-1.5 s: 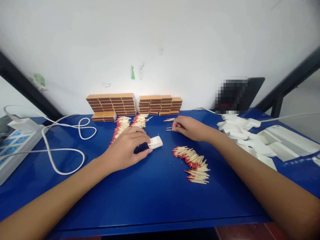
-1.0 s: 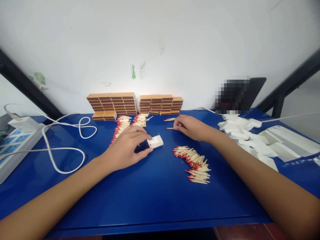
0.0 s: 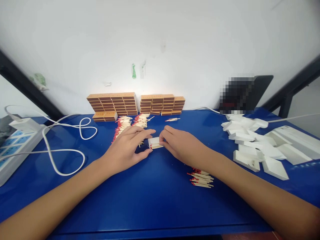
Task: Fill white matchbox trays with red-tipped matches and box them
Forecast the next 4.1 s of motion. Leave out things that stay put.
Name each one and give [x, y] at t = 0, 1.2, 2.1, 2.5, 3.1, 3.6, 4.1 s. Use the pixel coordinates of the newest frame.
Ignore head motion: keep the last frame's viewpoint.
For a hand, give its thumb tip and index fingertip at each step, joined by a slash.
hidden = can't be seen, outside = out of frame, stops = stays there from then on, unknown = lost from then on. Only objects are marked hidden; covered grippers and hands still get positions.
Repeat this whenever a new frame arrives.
small bunch of red-tipped matches: [171, 120] [173, 121] [169, 124] [155, 141] hidden hidden hidden
right hand: [163, 141]/[163, 144] [177, 122]/[177, 123] [173, 123]/[172, 125] [162, 138]/[161, 142] [174, 120]/[177, 122] [178, 122]/[182, 124] [178, 121]/[179, 124]

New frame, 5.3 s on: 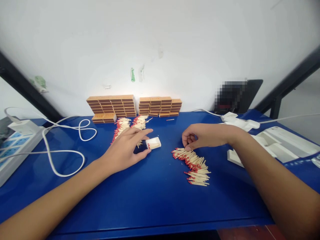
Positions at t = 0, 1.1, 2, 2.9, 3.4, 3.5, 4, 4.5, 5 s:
small bunch of red-tipped matches: hidden hidden hidden [179, 147] [179, 141] [179, 140] [176, 143] [174, 138] [174, 139]
right hand: [185, 151]/[189, 150] [175, 121]/[174, 122] [166, 136]/[167, 138] [188, 149]/[190, 149] [187, 143]/[189, 146] [186, 142]/[188, 145] [184, 145]/[186, 147] [178, 138]/[182, 141] [181, 139]/[183, 142]

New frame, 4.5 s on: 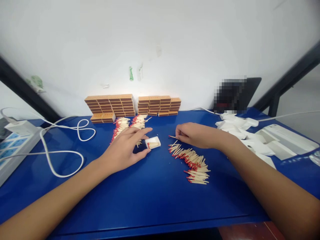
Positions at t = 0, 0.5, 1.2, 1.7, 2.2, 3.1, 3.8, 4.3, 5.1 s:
small bunch of red-tipped matches: [173, 137] [173, 138] [173, 137] [160, 138] [154, 144] hidden hidden hidden hidden
small bunch of red-tipped matches: hidden hidden hidden hidden hidden [172, 143] [164, 138] [154, 144] hidden
right hand: [178, 137]/[181, 140] [180, 138]/[182, 141] [176, 137]/[179, 139] [164, 137]/[167, 140] [164, 139]/[164, 141] [179, 143]/[179, 145] [167, 137]/[170, 140] [161, 144]/[162, 146] [175, 144]/[175, 146]

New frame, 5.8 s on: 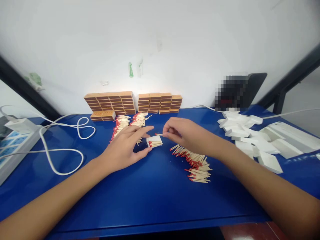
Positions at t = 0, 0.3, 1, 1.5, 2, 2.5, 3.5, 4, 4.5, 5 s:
red-tipped match: [160, 135] [155, 141] hidden hidden hidden hidden hidden hidden hidden hidden
red-tipped match: hidden hidden [170, 146] [163, 136] [156, 141] hidden hidden hidden hidden hidden
small bunch of red-tipped matches: hidden hidden hidden hidden hidden [174, 148] [165, 144] [166, 142] [156, 140] [155, 140]
right hand: [165, 134]/[168, 136] [160, 139]/[160, 141] [172, 144]/[175, 145] [166, 135]/[169, 138] [164, 138]/[165, 140] [180, 145]/[181, 148] [170, 143]/[172, 145] [169, 140]/[172, 143] [161, 138]/[161, 141] [159, 139]/[160, 141]

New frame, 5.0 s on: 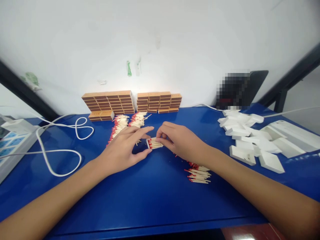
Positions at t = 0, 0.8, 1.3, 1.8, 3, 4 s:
small bunch of red-tipped matches: hidden [178, 151] [173, 147] [167, 140] hidden hidden
right hand: [158, 139]/[159, 141] [182, 149]/[180, 148] [177, 145]/[181, 147] [171, 141]/[176, 143] [154, 149]/[155, 151] [185, 152]/[188, 154]

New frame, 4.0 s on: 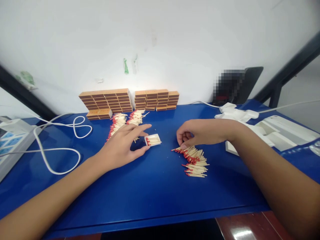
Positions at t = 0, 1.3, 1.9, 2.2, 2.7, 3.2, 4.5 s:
small bunch of red-tipped matches: [176, 149] [171, 137] [157, 135] [153, 140] hidden hidden hidden
right hand: [183, 148]/[185, 150] [175, 139]/[178, 140] [160, 135]/[164, 137] [155, 138]/[158, 141] [171, 131]/[174, 131] [173, 139]/[177, 140] [160, 132]/[161, 135]

